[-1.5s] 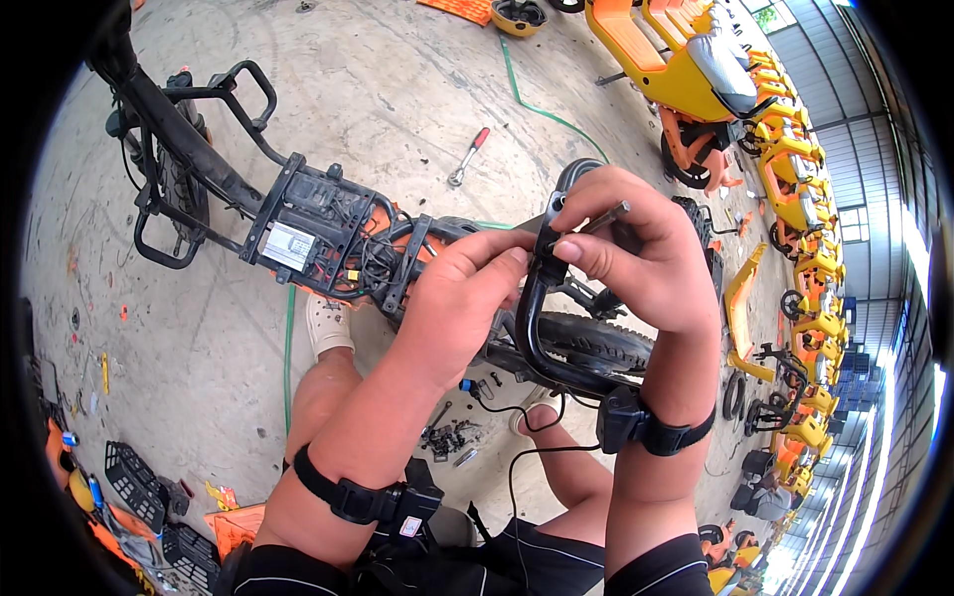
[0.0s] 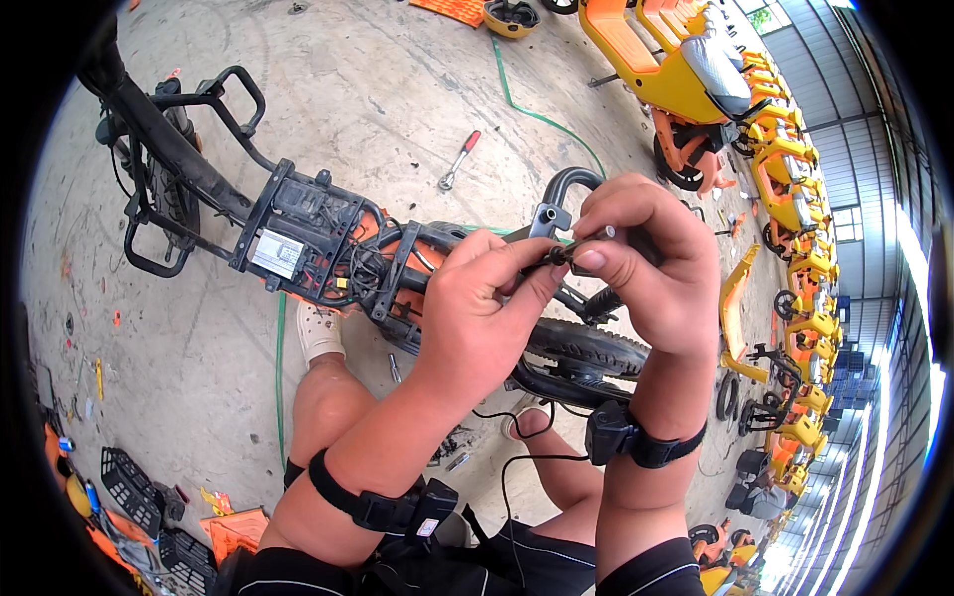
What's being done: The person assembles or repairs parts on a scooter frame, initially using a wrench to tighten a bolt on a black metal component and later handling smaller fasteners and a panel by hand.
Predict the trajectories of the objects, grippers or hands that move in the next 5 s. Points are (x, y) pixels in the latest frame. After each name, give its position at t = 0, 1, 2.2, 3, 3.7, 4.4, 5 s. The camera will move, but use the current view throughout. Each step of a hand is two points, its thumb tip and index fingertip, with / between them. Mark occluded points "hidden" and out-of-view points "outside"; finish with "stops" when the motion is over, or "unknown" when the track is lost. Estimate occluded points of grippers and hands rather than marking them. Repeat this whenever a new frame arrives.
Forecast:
dark metal hex wrench: (590, 241) (589, 242) (587, 235) (595, 226) (604, 233) (597, 246) (501, 294)
left hand: (557, 272)/(552, 246) (561, 274)/(551, 245) (567, 276)/(553, 241) (563, 270)/(548, 247) (559, 272)/(545, 247) (549, 295)/(536, 264) (463, 329)/(472, 298)
right hand: (577, 255)/(588, 231) (576, 257)/(571, 225) (580, 245)/(577, 232) (573, 242)/(578, 221) (569, 253)/(582, 232) (555, 273)/(582, 255) (454, 320)/(481, 303)

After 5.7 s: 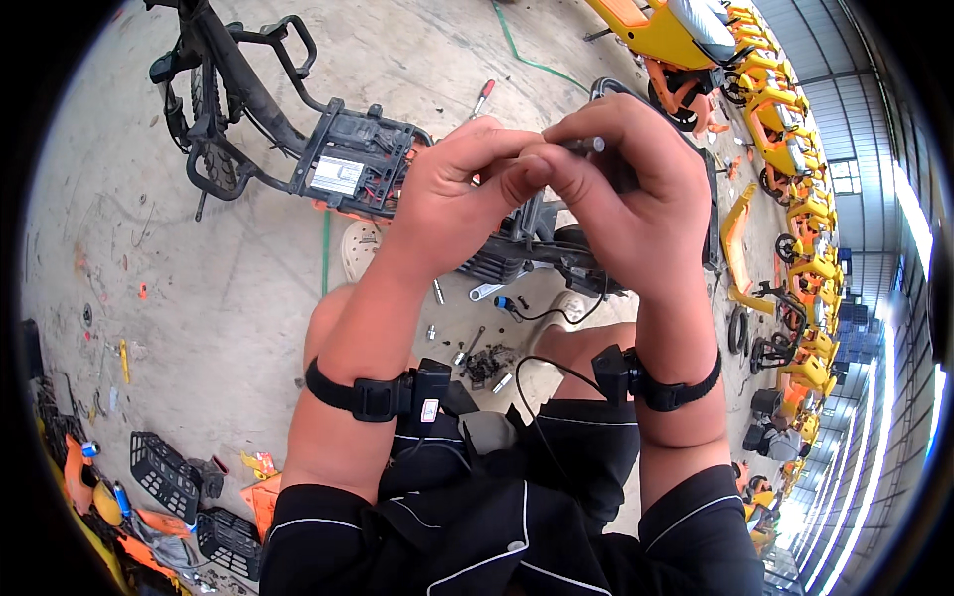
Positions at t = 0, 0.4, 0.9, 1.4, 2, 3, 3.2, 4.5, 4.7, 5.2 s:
dark metal hex wrench: (578, 148) (628, 331) (552, 304) (551, 279) (507, 254) (468, 201) (469, 201) (270, 199) (242, 182) (334, 134)
left hand: (545, 175)/(552, 148) (558, 335)/(556, 289) (526, 323)/(521, 317) (304, 416)/(295, 418) (440, 310)/(431, 308) (359, 269)/(355, 275) (337, 241)/(335, 245) (258, 219)/(263, 215) (227, 209)/(235, 206) (235, 220)/(241, 220)
right hand: (539, 164)/(562, 143) (557, 350)/(599, 304) (547, 307)/(532, 303) (549, 280)/(537, 280) (502, 253)/(494, 257) (470, 195)/(467, 200) (475, 191)/(471, 195) (257, 189)/(266, 196) (227, 166)/(241, 173) (326, 125)/(326, 132)

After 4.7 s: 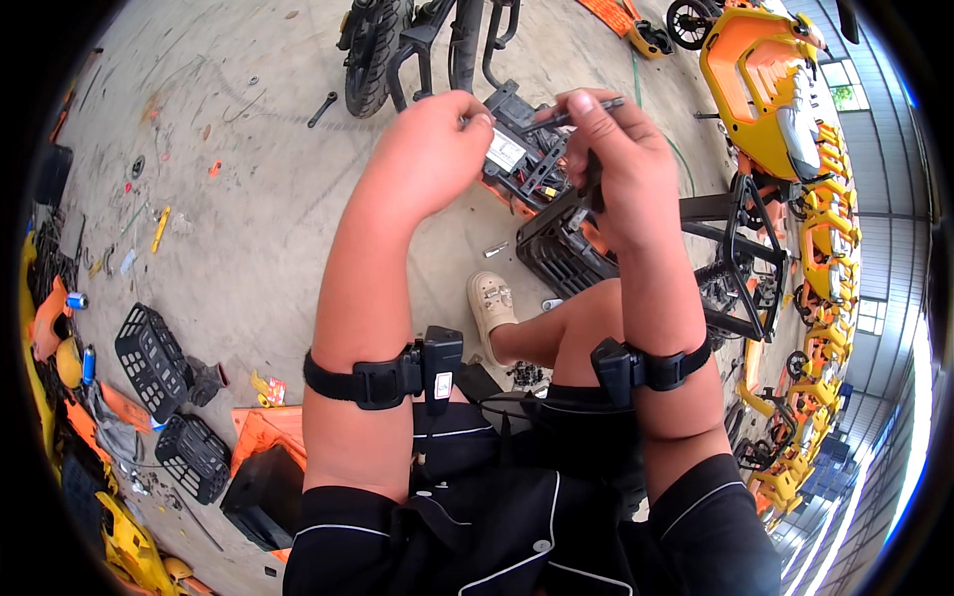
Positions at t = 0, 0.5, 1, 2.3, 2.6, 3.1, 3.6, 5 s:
dark metal hex wrench: (569, 116) (590, 122) (511, 166) hidden hidden hidden (499, 163) hidden
left hand: (486, 122)/(476, 124) (481, 136)/(472, 139) (468, 154)/(456, 159) (454, 145)/(441, 154) (455, 149)/(441, 158) (442, 157)/(432, 159) (483, 188)/(488, 188) (496, 168)/(501, 171)
right hand: (579, 97)/(560, 107) (591, 112)/(579, 116) (507, 164)/(503, 166) (496, 163)/(497, 159) (492, 164)/(503, 161) (501, 161)/(506, 162) (496, 165)/(507, 170) (531, 121)/(544, 140)

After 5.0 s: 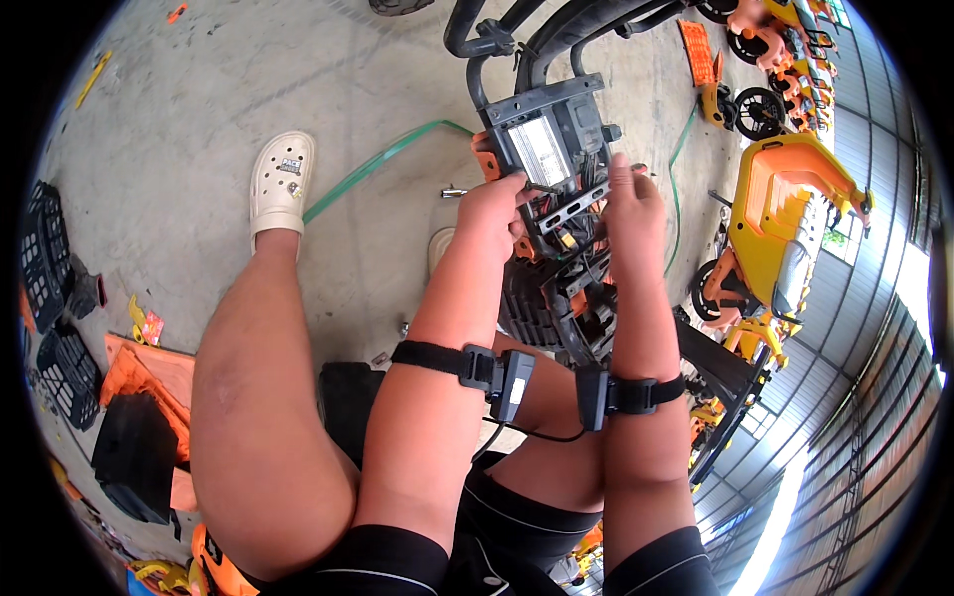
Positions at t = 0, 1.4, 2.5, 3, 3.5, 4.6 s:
left hand: (523, 175)/(526, 181) (495, 171)/(504, 188) (504, 174)/(514, 186) (501, 173)/(511, 188) (506, 180)/(510, 196) (473, 214)/(476, 217)
right hand: (615, 157)/(605, 181) (552, 189)/(564, 194) (544, 187)/(566, 192) (538, 185)/(560, 195) (543, 181)/(560, 188) (545, 173)/(566, 192)

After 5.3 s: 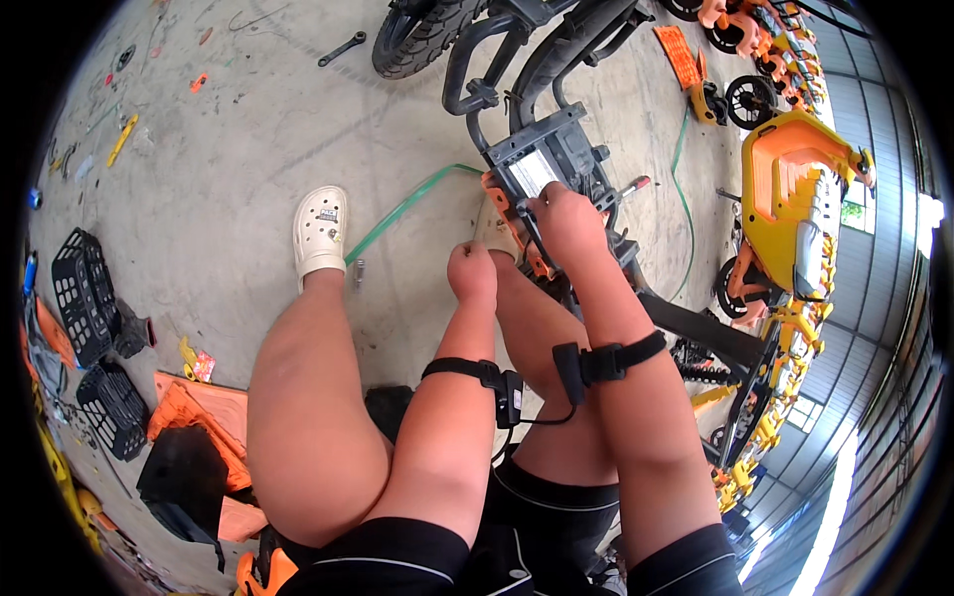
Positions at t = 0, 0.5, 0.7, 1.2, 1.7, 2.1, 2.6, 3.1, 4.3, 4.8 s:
left hand: (475, 242)/(475, 244) (499, 216)/(503, 213) (505, 219)/(511, 214) (511, 218)/(519, 217) (520, 218)/(530, 218) (512, 215)/(520, 215) (512, 218)/(517, 221) (517, 218)/(527, 222) (500, 219)/(508, 214) (490, 218)/(503, 219)

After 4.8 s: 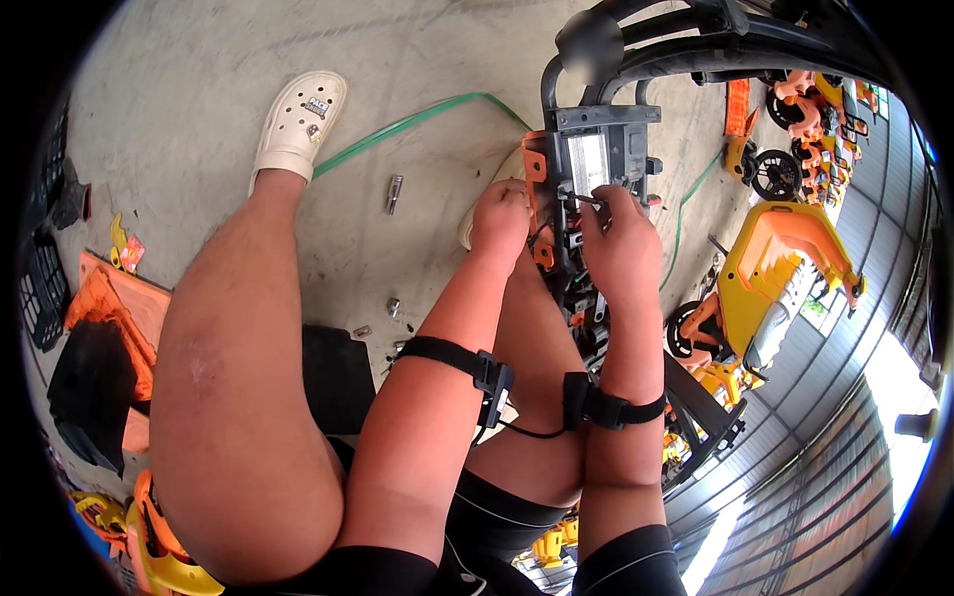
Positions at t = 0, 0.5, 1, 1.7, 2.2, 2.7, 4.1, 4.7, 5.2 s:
left hand: (515, 183)/(527, 189) (533, 183)/(536, 189) (526, 184)/(536, 187) (536, 187)/(541, 187) (539, 187)/(543, 188) (549, 184)/(552, 189) stops
right hand: (592, 198)/(600, 203) (591, 199)/(602, 207) (589, 202)/(601, 206) (597, 208)/(601, 201) (598, 208)/(601, 203) (601, 206)/(601, 204) (597, 205)/(605, 213) (593, 200)/(608, 218) (589, 203)/(610, 222)

